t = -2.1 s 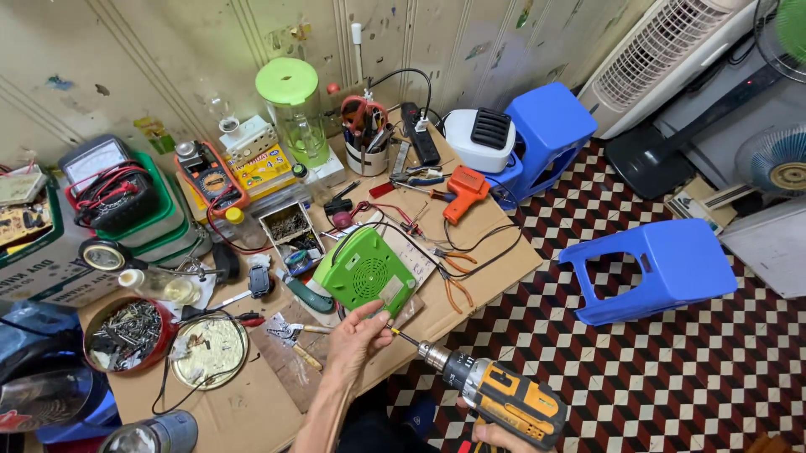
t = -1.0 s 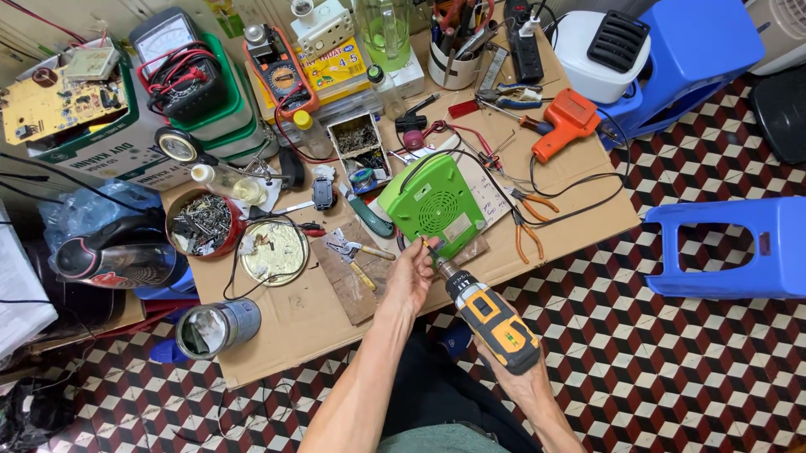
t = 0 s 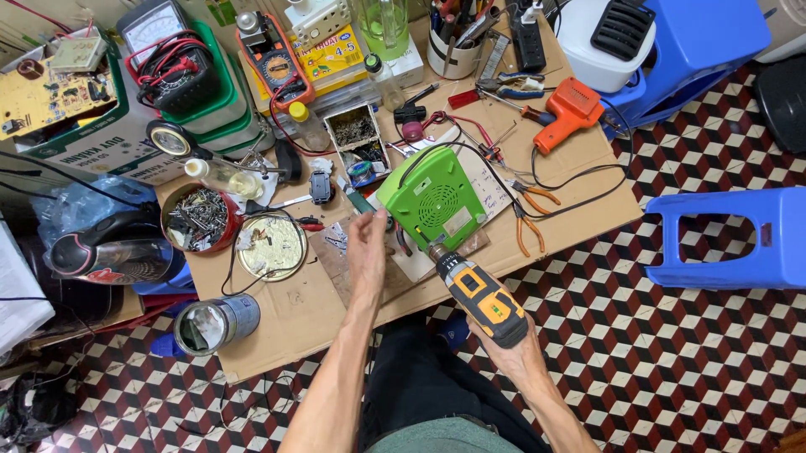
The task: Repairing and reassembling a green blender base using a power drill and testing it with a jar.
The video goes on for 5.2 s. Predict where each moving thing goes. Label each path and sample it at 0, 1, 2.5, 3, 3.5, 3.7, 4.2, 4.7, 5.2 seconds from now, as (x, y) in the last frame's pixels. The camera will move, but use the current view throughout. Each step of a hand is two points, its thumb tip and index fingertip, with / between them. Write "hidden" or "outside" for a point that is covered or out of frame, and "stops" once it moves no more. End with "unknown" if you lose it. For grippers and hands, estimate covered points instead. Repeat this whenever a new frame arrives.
green blender base: (432, 201) (429, 201) (426, 200) (430, 198) (434, 180) (441, 171) (477, 219) (464, 235) (453, 232)
orange and black cordless drill: (482, 298) (481, 286) (472, 294) (509, 312) (630, 312) (614, 287) (600, 198) (598, 194) (630, 182)
left hand: (385, 214)/(374, 214) (400, 205)/(376, 191) (401, 203)/(373, 191) (397, 210)/(370, 189) (423, 217)/(381, 183) (435, 230)/(387, 184) (484, 283)/(445, 245) (491, 286)/(428, 267) (476, 272)/(426, 274)
right hand: (469, 322)/(474, 311) (466, 310)/(465, 302) (464, 310)/(470, 271) (497, 332)/(508, 282) (617, 305)/(614, 297) (609, 281)/(601, 274) (593, 197)/(584, 198) (587, 193)/(586, 197) (617, 183)/(611, 187)

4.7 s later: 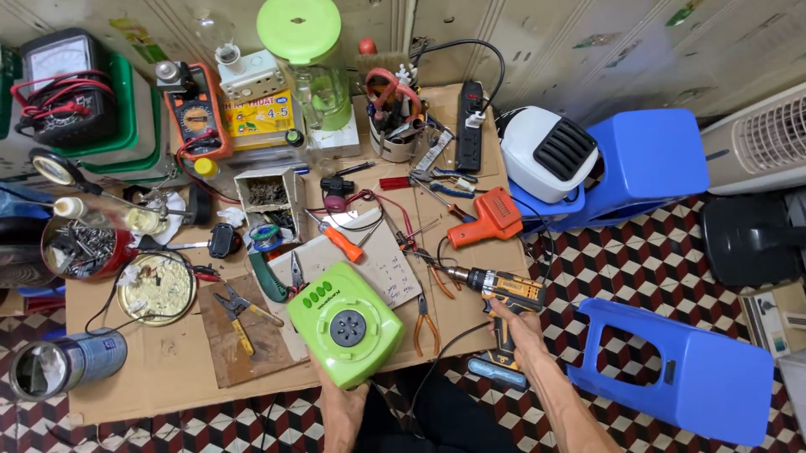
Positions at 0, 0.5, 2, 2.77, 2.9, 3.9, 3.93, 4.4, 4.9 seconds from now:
green blender base: (345, 323) (334, 319) (353, 291) (323, 293) stops
orange and black cordless drill: (506, 305) (534, 303) (446, 230) stops
white plug on black cord: hidden hidden hidden (443, 244) (399, 304) (400, 269) (401, 266) (384, 258) (371, 236)
red-handled needle-nose pliers: (296, 276) (296, 276) (296, 276) (296, 276) (296, 276) (286, 321) (287, 322) (245, 328) (194, 320)
yellow-handled wire stripper: (242, 315) (242, 315) (242, 315) (242, 315) (242, 315) (219, 300) (219, 297) (190, 306) (190, 321)
dark green utility knife: (266, 276) (266, 276) (266, 276) (266, 276) (266, 276) (239, 263) (238, 261) (200, 265) (200, 266)
brown wooden board: (258, 337) (258, 337) (258, 337) (258, 337) (258, 337) (258, 337) (258, 337) (258, 337) (168, 328)
left hand: (366, 379)/(308, 343) (340, 370)/(306, 349) (313, 318)/(304, 303) (466, 306)/(496, 309) (464, 347)/(488, 356) (285, 295)/(284, 286) (286, 298)/(282, 287) (254, 320)/(255, 297) (280, 334)/(269, 328)
right hand: (493, 302)/(494, 304) (519, 303)/(517, 302) (554, 232)/(562, 231) (465, 400)/(459, 393) (473, 386)/(450, 368) (400, 279)/(402, 274) (401, 276)/(402, 273) (389, 270)/(387, 265) (383, 246)/(393, 251)

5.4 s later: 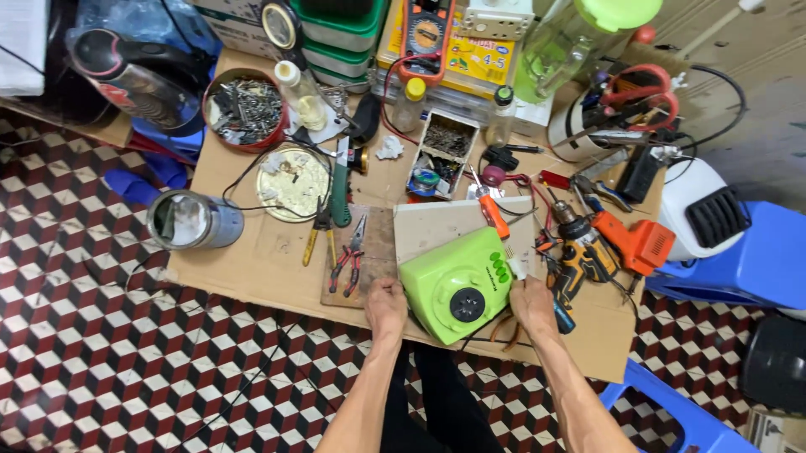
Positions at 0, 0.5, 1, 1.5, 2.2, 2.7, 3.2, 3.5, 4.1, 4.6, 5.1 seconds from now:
green blender base: (457, 286) (457, 286) (457, 286) (416, 266) (421, 263) (418, 273) (400, 266) (400, 266) (400, 266) (409, 258) (409, 256)
white plug on black cord: (516, 268) (504, 277) (471, 290) (474, 286) (768, 194) (673, 193) (660, 189) stops
brown wooden board: (378, 258) (370, 259) (420, 273) (424, 266) (414, 309) stops
left hand: (396, 282)/(391, 283) (379, 281)/(378, 282) (338, 267)/(338, 264) (359, 250)/(362, 246) (433, 303)/(369, 289) (490, 321)/(469, 293) (474, 326)/(454, 298) (481, 330)/(460, 301) (436, 350)/(412, 332) (419, 298)/(360, 247) (418, 296)/(359, 243)
right hand: (519, 281)/(519, 285) (497, 289)/(491, 293) (455, 300)/(448, 301) (462, 300)/(454, 299) (766, 199)/(779, 191) (677, 193)/(671, 189) (664, 187)/(661, 184) (658, 186)/(655, 183) (662, 229)/(665, 220) (458, 320)/(461, 277) (453, 310)/(453, 266)

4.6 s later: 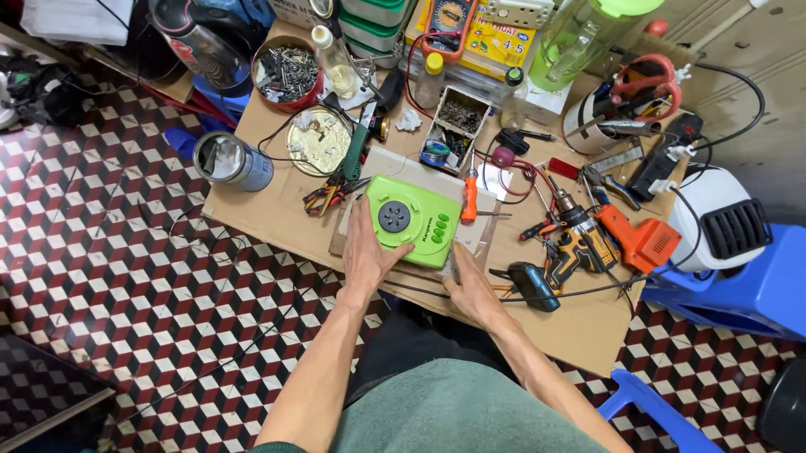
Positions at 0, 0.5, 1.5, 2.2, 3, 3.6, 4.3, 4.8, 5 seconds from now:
right hand: (447, 279)/(456, 242) (443, 269)/(449, 229) (439, 280)/(444, 235) (438, 275)/(442, 245) (451, 262)/(454, 225) (442, 265)/(443, 228) (441, 271)/(443, 235) (446, 254)/(446, 221) (446, 254)/(450, 223)

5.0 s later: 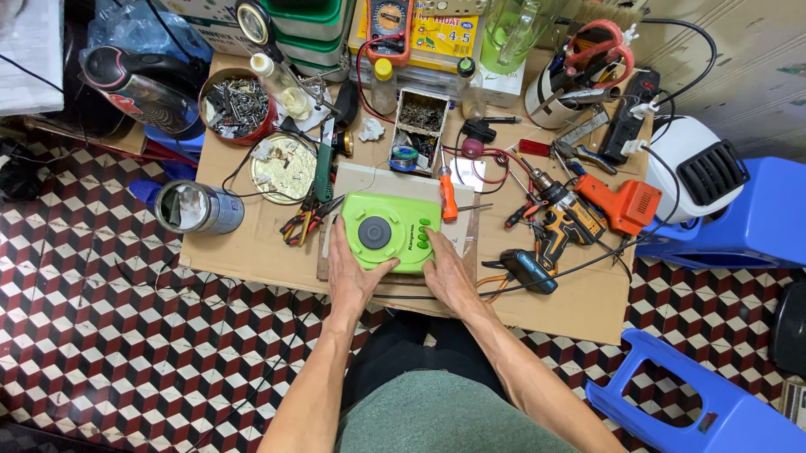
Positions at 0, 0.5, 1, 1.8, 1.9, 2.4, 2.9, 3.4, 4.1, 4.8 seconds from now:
right hand: (433, 262)/(431, 229) (432, 277)/(424, 242) (441, 254)/(432, 220) (438, 248)/(431, 218) (439, 248)/(428, 220) (442, 245)/(425, 222) (451, 252)/(443, 232) (436, 271)/(423, 237) stops

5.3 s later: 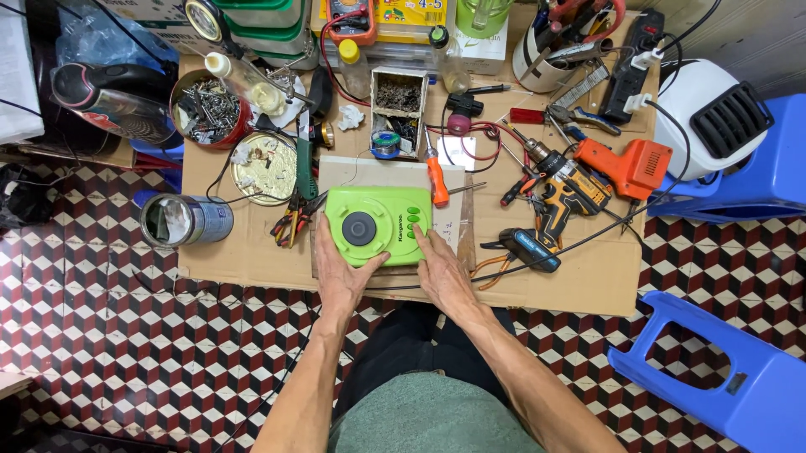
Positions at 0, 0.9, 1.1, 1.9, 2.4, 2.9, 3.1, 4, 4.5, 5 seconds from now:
green blender base: (378, 226) (377, 225) (375, 226) (379, 223) (389, 227) (390, 228) (392, 229) (378, 237) (370, 249) (360, 245)
clear blender jar with green lid: (484, 18) (484, 18) (484, 18) (484, 18) (484, 18) outside outside (498, 40) (359, 212) (346, 222)
left hand: (387, 258)/(321, 215) (385, 256)/(319, 215) (384, 258)/(318, 217) (387, 253)/(319, 211) (396, 254)/(325, 215) (399, 260)/(326, 220) (400, 261)/(327, 220) (388, 271)/(317, 235) (381, 274)/(319, 233) (377, 273)/(318, 229)
right hand: (424, 263)/(417, 224) (422, 272)/(417, 231) (422, 275)/(414, 233) (434, 270)/(430, 247) (511, 161)/(519, 129) outside outside (555, 99)/(552, 90) (397, 252)/(400, 233) (380, 272)/(382, 249)

